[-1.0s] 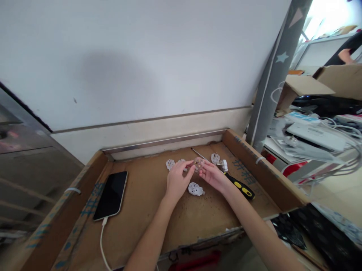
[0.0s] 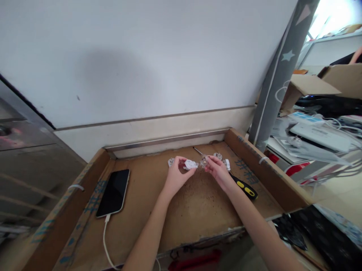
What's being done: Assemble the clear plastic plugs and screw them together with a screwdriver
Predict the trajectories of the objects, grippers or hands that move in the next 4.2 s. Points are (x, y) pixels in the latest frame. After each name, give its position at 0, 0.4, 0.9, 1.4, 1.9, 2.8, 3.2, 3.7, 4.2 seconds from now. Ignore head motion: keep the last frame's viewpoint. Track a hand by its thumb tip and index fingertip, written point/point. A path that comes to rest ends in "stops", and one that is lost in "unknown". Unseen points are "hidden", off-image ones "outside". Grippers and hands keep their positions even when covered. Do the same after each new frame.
clear plastic plug cover: (204, 162) (205, 159) (196, 167) (193, 166) (193, 166) (193, 165) (192, 165) (192, 168) (193, 169)
right hand: (209, 158)/(203, 157) (208, 157)/(203, 157) (201, 165)/(198, 163) (197, 169)/(195, 166) (199, 171)/(195, 165) (198, 168)/(197, 163) (197, 169)/(196, 164) (197, 167)/(195, 161) (196, 166)/(193, 164)

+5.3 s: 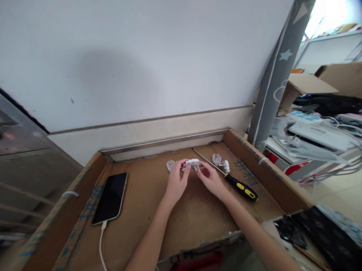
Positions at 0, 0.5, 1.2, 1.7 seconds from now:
clear plastic plug cover: (195, 166) (194, 166) (177, 165) (176, 165)
white plug base: (193, 162) (194, 163) (177, 161) (175, 162)
black and yellow screwdriver: (228, 177) (228, 177) (226, 177) (237, 190)
left hand: (188, 166)/(188, 160) (188, 165)/(188, 163) (173, 162)/(173, 156) (178, 162)/(172, 158)
right hand: (196, 169)/(194, 164) (196, 169)/(193, 166) (249, 203)/(249, 190) (312, 186)/(273, 182)

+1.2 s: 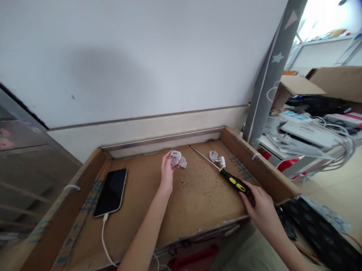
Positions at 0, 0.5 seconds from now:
black and yellow screwdriver: (222, 172) (231, 176)
right hand: (243, 194)/(243, 183) (290, 168)/(261, 167)

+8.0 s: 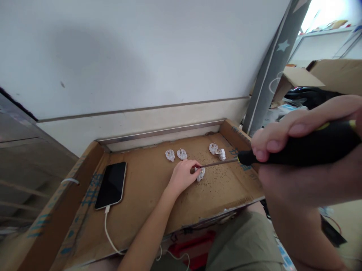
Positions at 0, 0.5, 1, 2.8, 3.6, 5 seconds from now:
black and yellow screwdriver: (242, 157) (235, 154) (237, 151) (217, 130) (219, 131) (215, 134)

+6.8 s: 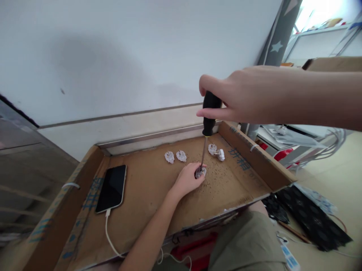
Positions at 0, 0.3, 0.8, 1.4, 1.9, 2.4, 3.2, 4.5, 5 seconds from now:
right hand: (202, 116)/(206, 97) (209, 122)/(203, 109) (206, 119)/(215, 102) (210, 125)/(209, 108) (201, 117)/(207, 102) (204, 125)/(193, 107) unknown

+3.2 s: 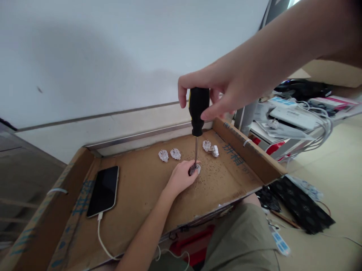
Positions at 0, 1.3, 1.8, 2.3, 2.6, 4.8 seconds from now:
clear plastic plug cover: (196, 167) (196, 167) (196, 167) (196, 166) (196, 167) (184, 148)
white plug base: (197, 169) (197, 169) (197, 169) (197, 169) (197, 169) (184, 149)
left hand: (197, 170)/(201, 163) (198, 171)/(201, 163) (198, 171)/(201, 163) (198, 170)/(200, 163) (198, 171)/(200, 164) (188, 149)/(187, 147)

